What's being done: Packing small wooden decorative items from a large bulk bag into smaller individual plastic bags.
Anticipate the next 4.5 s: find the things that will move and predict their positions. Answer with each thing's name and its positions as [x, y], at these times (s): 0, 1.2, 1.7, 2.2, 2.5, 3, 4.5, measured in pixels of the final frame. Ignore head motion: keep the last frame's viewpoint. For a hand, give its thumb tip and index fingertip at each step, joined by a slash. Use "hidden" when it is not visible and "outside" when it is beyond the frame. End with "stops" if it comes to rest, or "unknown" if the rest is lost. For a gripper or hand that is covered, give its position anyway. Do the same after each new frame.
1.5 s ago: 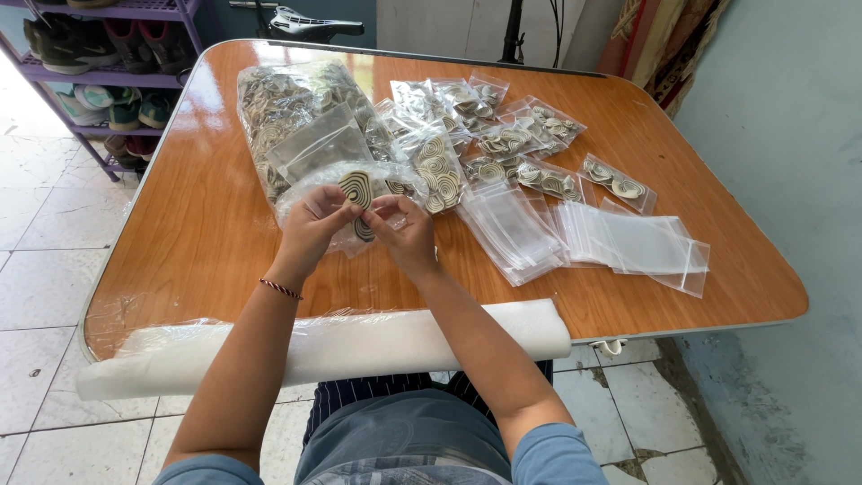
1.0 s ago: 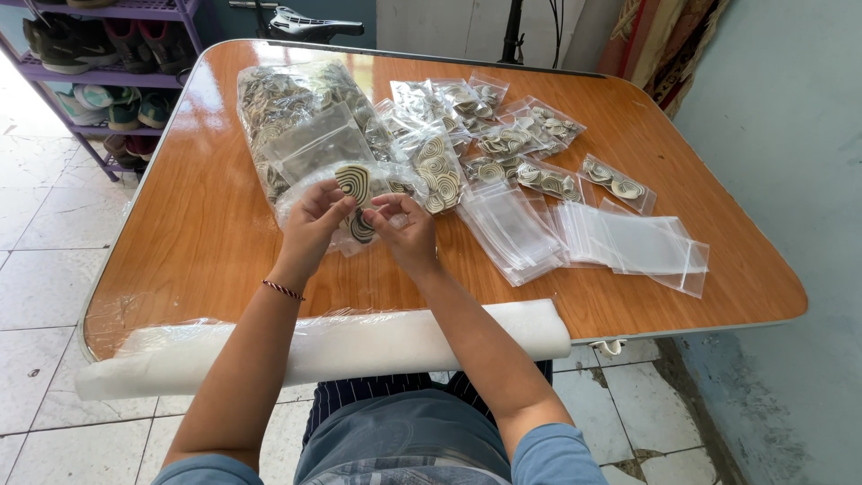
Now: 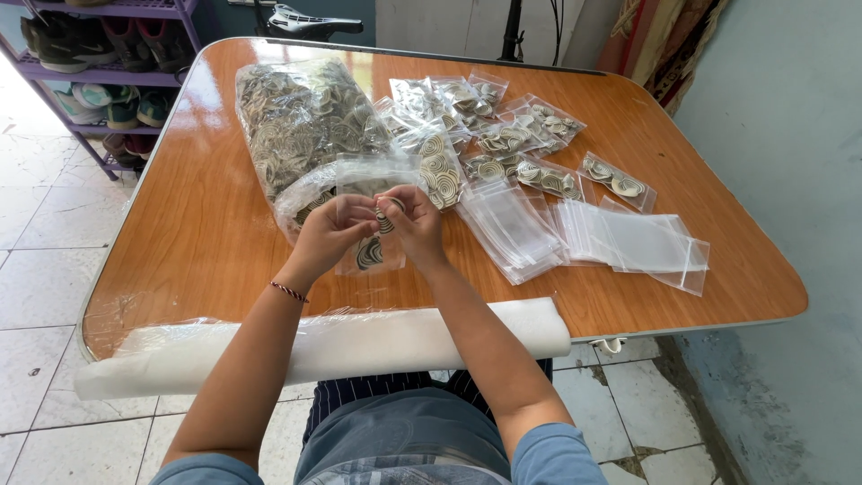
small clear zip bag with spiral pieces: [373, 216] [381, 205] [382, 204] [378, 217] [378, 218] [375, 215] [381, 176]
left hand: [381, 228]/[378, 200] [376, 243]/[374, 208] [374, 244]/[374, 208] [371, 228]/[373, 211] [368, 227]/[369, 217] [362, 234]/[364, 226] [336, 196]/[330, 188]
right hand: [385, 201]/[389, 195] [375, 212]/[382, 195] [369, 215]/[379, 200] [396, 195]/[385, 194] [389, 202]/[386, 198] [373, 214]/[379, 199] [402, 191]/[410, 182]

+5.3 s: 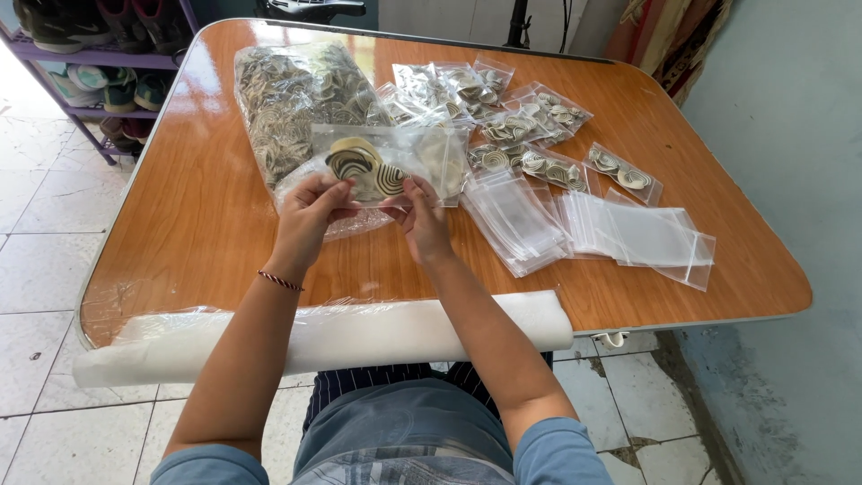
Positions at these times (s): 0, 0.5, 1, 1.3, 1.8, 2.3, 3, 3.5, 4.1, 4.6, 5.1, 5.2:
small clear zip bag with spiral pieces: [384, 164] [399, 173] [402, 182] [401, 183] [397, 180] [372, 154] [368, 173] [352, 176] [349, 200] [354, 206] [354, 199] [355, 187]
left hand: [347, 184]/[346, 186] [372, 210]/[365, 205] [380, 211]/[368, 213] [384, 204]/[373, 204] [371, 200]/[356, 203] [338, 179]/[331, 158] [335, 188]/[285, 148] [368, 224]/[296, 125] [358, 234]/[345, 164] [362, 228]/[369, 169] [374, 223]/[376, 162] [381, 232]/[353, 144]
right hand: [411, 184]/[401, 181] [403, 186]/[394, 180] [409, 184]/[411, 176] [405, 183]/[408, 179] [400, 187]/[402, 179] [434, 171]/[453, 149] [425, 181]/[421, 191] [431, 187]/[410, 168] [389, 209]/[384, 194] [375, 227]/[373, 212] [376, 219]/[379, 212] [377, 212]/[384, 205]

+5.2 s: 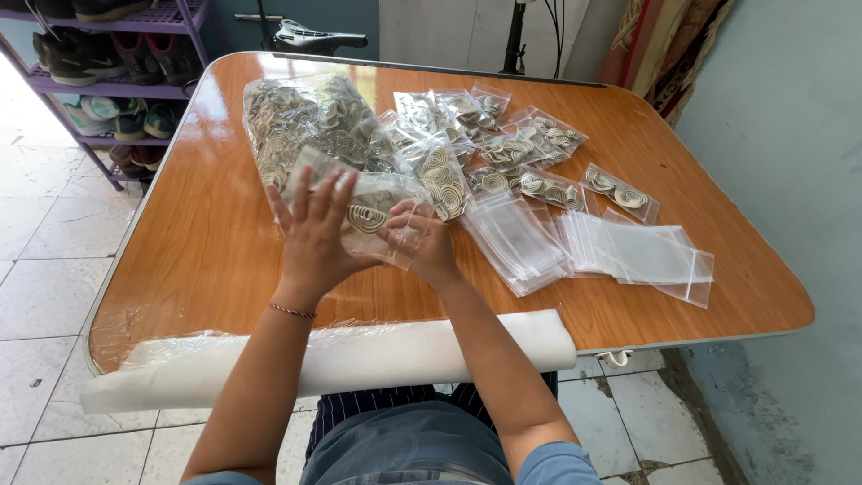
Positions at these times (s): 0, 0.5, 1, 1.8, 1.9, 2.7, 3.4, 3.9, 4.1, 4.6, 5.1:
small clear zip bag with spiral pieces: [358, 213] [361, 223] [361, 226] [362, 229] [362, 229] [364, 194] [372, 221] [371, 234] [368, 230] [363, 210] [364, 218]
left hand: [384, 256]/[357, 172] [326, 209]/[311, 195] [346, 224]/[335, 205] [342, 228]/[337, 203] [342, 228]/[337, 204] [345, 206]/[338, 187] [350, 208]/[354, 192] [363, 222]/[366, 201] [368, 227]/[362, 203] [371, 235]/[363, 212] [371, 238]/[369, 214]
right hand: [380, 236]/[386, 229] [395, 228]/[399, 226] [398, 224]/[400, 214] [389, 239]/[382, 225] [389, 240]/[380, 224] [407, 213]/[403, 199] [407, 213]/[405, 208] [381, 228]/[385, 217] [374, 237]/[377, 227] [364, 255]/[372, 230] [365, 254]/[372, 228]

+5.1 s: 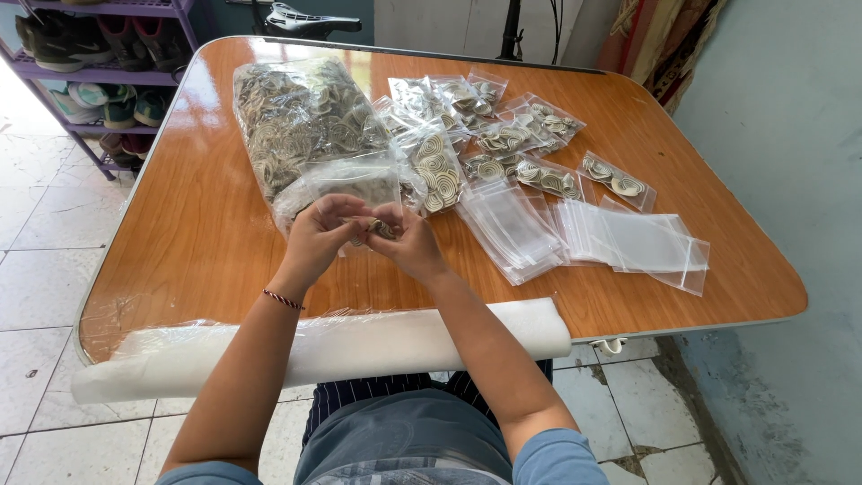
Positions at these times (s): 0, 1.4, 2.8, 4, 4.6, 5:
small clear zip bag with spiral pieces: [358, 205] [324, 188] stops
left hand: [366, 226]/[363, 201] [330, 210]/[324, 176] stops
right hand: [360, 242]/[367, 215] [362, 243]/[357, 212] [373, 223]/[371, 202] [375, 220]/[366, 209] stops

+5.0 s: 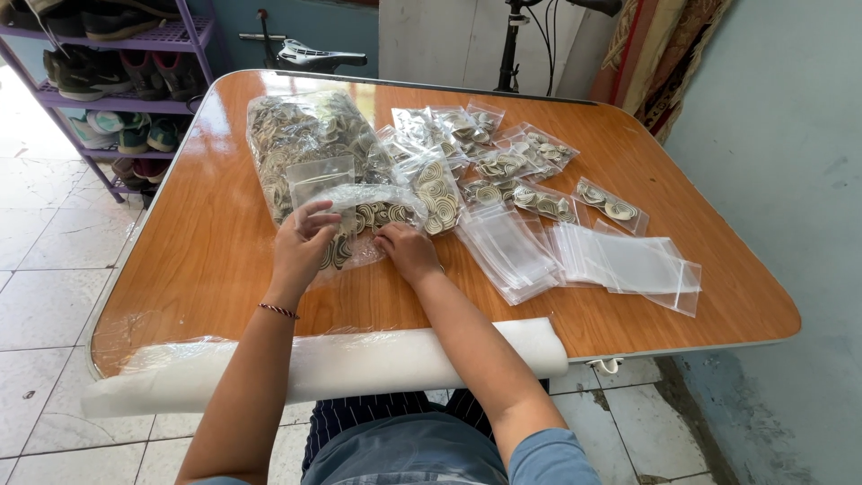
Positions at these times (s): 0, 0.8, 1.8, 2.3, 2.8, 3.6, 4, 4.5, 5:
small clear zip bag with spiral pieces: [325, 213] [333, 216] [361, 235] [365, 231] [365, 238] [367, 238] [348, 223] stops
spiral-striped wooden piece: hidden [377, 237] [412, 212] [407, 216] [406, 219] [397, 221] hidden hidden hidden
left hand: [333, 232]/[331, 202] [339, 231]/[336, 201] [361, 255]/[371, 231] [354, 251]/[367, 229] [358, 253]/[367, 231] [360, 258]/[370, 237] [350, 241]/[355, 223] stops
right hand: [376, 239]/[378, 235] [383, 250]/[378, 236] [411, 214]/[412, 204] [405, 224]/[409, 216] [405, 223]/[403, 215] [400, 221]/[398, 214] [406, 215]/[407, 203] [375, 247]/[368, 238] [378, 248]/[375, 240]

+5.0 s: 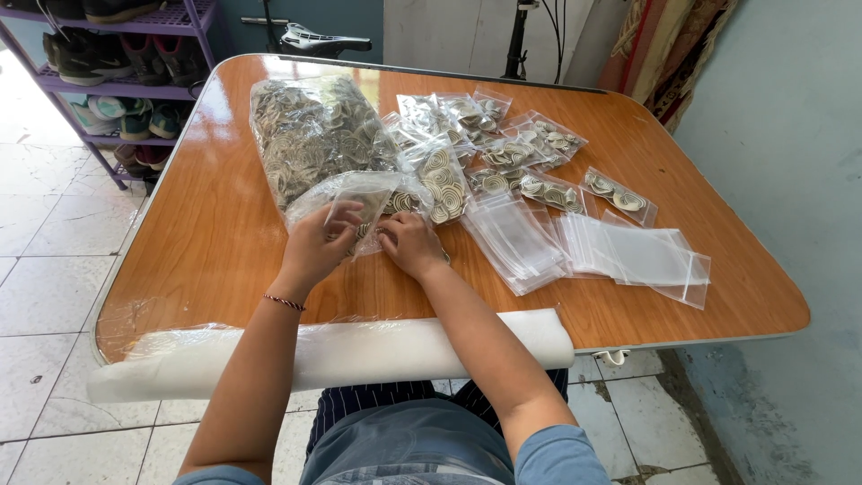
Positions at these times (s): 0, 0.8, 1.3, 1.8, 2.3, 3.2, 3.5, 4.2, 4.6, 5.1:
small clear zip bag with spiral pieces: [354, 213] [359, 215] [372, 223] [375, 229] [380, 230] [377, 226] [355, 212] [323, 191] stops
spiral-striped wooden piece: hidden [414, 204] [438, 204] [427, 215] [415, 211] hidden hidden hidden hidden hidden
left hand: [353, 231]/[359, 208] [355, 236]/[362, 212] [363, 244]/[373, 223] [364, 243]/[371, 227] [364, 244]/[374, 224] [364, 245]/[372, 226] [362, 226]/[366, 210] [314, 186]/[327, 178] stops
right hand: [382, 237]/[379, 229] [399, 206]/[408, 195] [427, 201]/[431, 203] [417, 213]/[420, 214] [424, 209]/[410, 220] [415, 212]/[398, 208] [438, 198]/[432, 202] [380, 234]/[385, 219] [385, 228]/[388, 214] [393, 227]/[391, 220]

